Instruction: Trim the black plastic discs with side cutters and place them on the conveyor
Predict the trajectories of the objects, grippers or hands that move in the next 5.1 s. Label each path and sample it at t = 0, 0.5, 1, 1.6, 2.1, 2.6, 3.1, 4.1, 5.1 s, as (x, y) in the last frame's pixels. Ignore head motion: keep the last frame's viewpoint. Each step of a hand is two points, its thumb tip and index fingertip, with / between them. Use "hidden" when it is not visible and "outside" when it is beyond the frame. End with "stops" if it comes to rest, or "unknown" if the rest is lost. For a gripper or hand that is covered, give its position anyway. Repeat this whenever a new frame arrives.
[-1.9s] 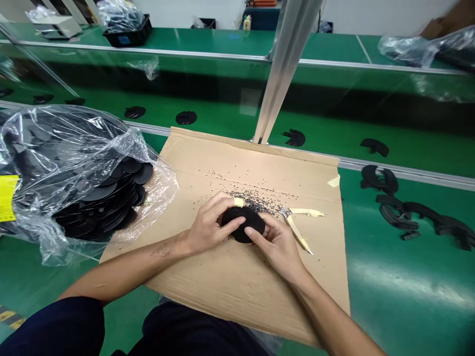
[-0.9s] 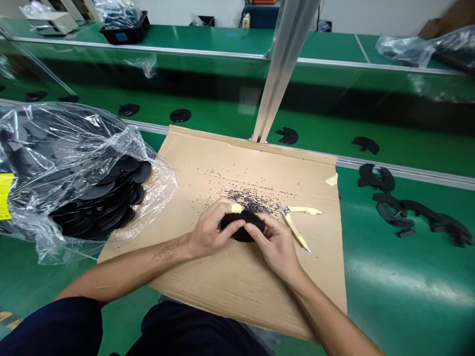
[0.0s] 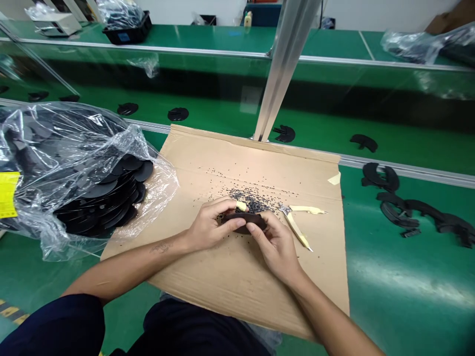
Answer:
yellow-handled side cutters: (295, 218) (295, 218) (295, 218) (295, 218) (295, 218) (295, 218) (295, 218) (267, 221) (267, 221)
black plastic disc assembly: (243, 222) (244, 220) (245, 224) (241, 227) (236, 233) (233, 243) (236, 222) (229, 211) (234, 216)
left hand: (246, 220)/(245, 210) (246, 221)/(247, 211) (246, 230)/(250, 211) (245, 230)/(249, 215) (238, 229)/(248, 226) (241, 235)/(244, 235) (241, 235)/(249, 215) (239, 219)/(243, 207) (244, 223)/(249, 209)
right hand: (249, 221)/(248, 225) (248, 223)/(243, 223) (248, 224)/(242, 224) (248, 228)/(240, 225) (244, 231)/(237, 228) (244, 234)/(243, 235) (251, 228)/(249, 225) (260, 226)/(261, 206) (262, 220)/(260, 205)

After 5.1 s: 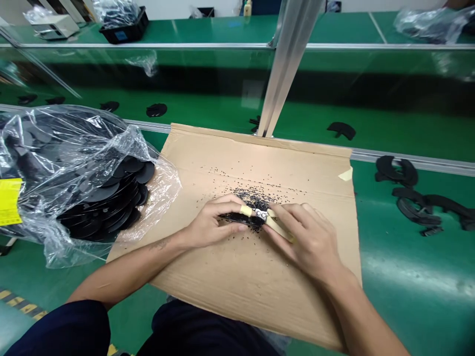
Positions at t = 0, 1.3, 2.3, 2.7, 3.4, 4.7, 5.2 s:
yellow-handled side cutters: (275, 223) (281, 228) (279, 224) (299, 208) (308, 210) stops
black plastic disc assembly: (239, 218) (247, 221) (248, 222) (232, 180) (207, 116) stops
notched curved black plastic piece: (255, 124) (255, 124) (255, 124) (255, 124) (246, 125) (283, 217) (276, 226)
black plastic disc: hidden hidden hidden hidden hidden (179, 165) (245, 219)
left hand: (250, 226)/(255, 211) (239, 215)/(251, 211) (246, 223)/(256, 214) (216, 159)/(233, 168) (249, 117)/(246, 111) (162, 163)/(165, 163) (249, 214)/(253, 201)
right hand: (268, 222)/(266, 206) (274, 225)/(272, 208) (274, 219)/(273, 208) (294, 205)/(293, 200) (295, 208)/(300, 206) (280, 213)/(268, 212) (267, 226)/(260, 211)

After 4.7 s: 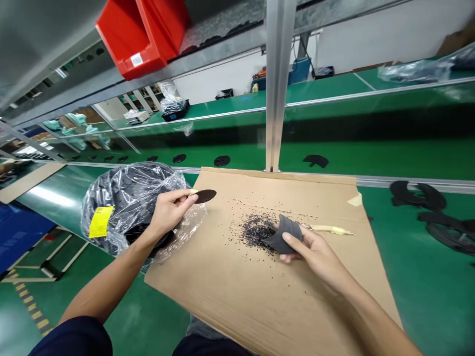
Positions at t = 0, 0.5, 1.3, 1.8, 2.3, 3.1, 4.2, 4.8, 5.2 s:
yellow-handled side cutters: (321, 230) (321, 230) (321, 230) (321, 230) (321, 230) (321, 230) (321, 230) (321, 230) (303, 233)
notched curved black plastic piece: (285, 235) (281, 244) (278, 244) (278, 249) (281, 246) (274, 246) (267, 260) (266, 261) (262, 243)
black plastic disc: (204, 196) (254, 238) (256, 235) (264, 252) (265, 245) (260, 244) (254, 253) (253, 255) (249, 238)
left hand: (194, 194)/(195, 195) (258, 234)/(260, 223) (248, 232)/(254, 229) (250, 241)/(255, 251) (253, 235)/(258, 224) (262, 247)/(267, 241) (263, 258)/(266, 245) (266, 267)/(267, 251) (258, 242)/(263, 232)
right hand: (281, 230)/(274, 233) (272, 242)/(267, 232) (271, 241)/(267, 240) (270, 239)/(270, 252) (269, 244)/(265, 237) (269, 247)/(265, 244) (265, 255)/(261, 258) (265, 259)/(262, 263) (290, 243)/(292, 221)

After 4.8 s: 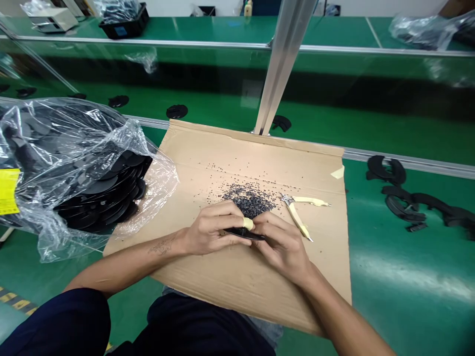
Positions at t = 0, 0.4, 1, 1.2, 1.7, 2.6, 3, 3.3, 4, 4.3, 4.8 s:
yellow-handled side cutters: (297, 209) (292, 205) (274, 214) (271, 218) (270, 218) (270, 216) (263, 229) (260, 235) (271, 221) stops
notched curved black plastic piece: (251, 234) (245, 215) (232, 206) (233, 207) (233, 208) (239, 210) (242, 205) (243, 210) (245, 217) stops
black plastic disc: (238, 231) (232, 212) (220, 205) (220, 205) (221, 206) (227, 209) (228, 205) (231, 210) (234, 212) stops
left hand: (253, 245)/(255, 228) (245, 217)/(252, 206) (244, 212)/(249, 199) (245, 214)/(250, 202) (245, 217)/(251, 204) (244, 212)/(252, 203) (241, 204)/(238, 195) (242, 211)/(249, 205) (240, 214)/(249, 208) stops
right hand: (250, 234)/(247, 238) (276, 214)/(281, 191) (273, 219)/(266, 204) (268, 222)/(263, 204) (268, 223)/(264, 203) (268, 217)/(263, 202) (260, 231)/(255, 218) (256, 238)/(250, 220) (268, 221)/(269, 208) (270, 220)/(268, 207) (270, 224)/(267, 212)

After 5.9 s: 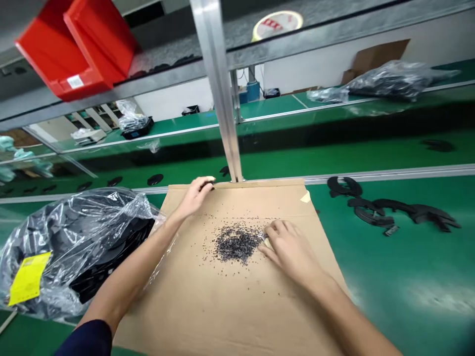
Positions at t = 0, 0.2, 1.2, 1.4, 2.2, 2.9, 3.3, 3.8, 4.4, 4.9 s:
notched curved black plastic piece: (210, 184) (210, 176) (184, 182) stops
black plastic disc: (205, 185) (205, 176) (181, 182) stops
notched curved black plastic piece: (226, 171) (226, 171) (244, 246) (238, 247) (251, 245) (248, 248) (251, 247) (247, 251) (238, 256) (238, 259)
black plastic disc: hidden hidden hidden hidden (233, 233) (234, 247) (238, 247) (234, 252) (225, 255) (228, 258)
left hand: (211, 183)/(214, 181) (209, 174)/(209, 173) (233, 244)/(231, 246) (200, 233)/(191, 234) (227, 232)/(221, 235) (233, 250)/(231, 255) (234, 250)/(232, 238) (235, 253)/(238, 232) (236, 257)/(237, 242) (232, 261)/(238, 246)
right hand: (262, 242)/(266, 236) (261, 245)/(268, 238) (247, 247)/(231, 233) (249, 248)/(235, 242) (241, 248)/(240, 237) (240, 248)/(244, 250) (241, 243)/(248, 249) (238, 248)/(243, 252) (241, 257)/(236, 259) (239, 258)/(235, 266)

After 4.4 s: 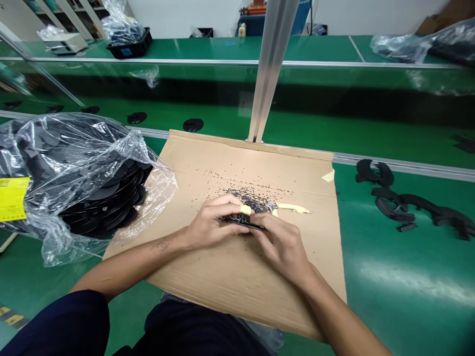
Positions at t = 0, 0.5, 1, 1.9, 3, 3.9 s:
yellow-handled side cutters: (286, 210) (286, 210) (286, 210) (286, 210) (272, 207) (263, 214)
notched curved black plastic piece: (251, 224) (251, 228) (253, 226) (244, 223) (243, 211) (242, 209)
black plastic disc: (236, 221) (240, 224) (238, 222) (231, 221) (229, 210) (230, 204)
left hand: (249, 225)/(253, 211) (245, 229)/(256, 216) (233, 218)/(257, 216) (249, 230)/(251, 216) (240, 209)/(246, 201) (238, 210)/(245, 200)
right hand: (253, 226)/(247, 226) (251, 227)/(245, 233) (248, 227)/(245, 228) (254, 224)/(254, 217) (269, 210)/(265, 193) (262, 219)/(255, 202)

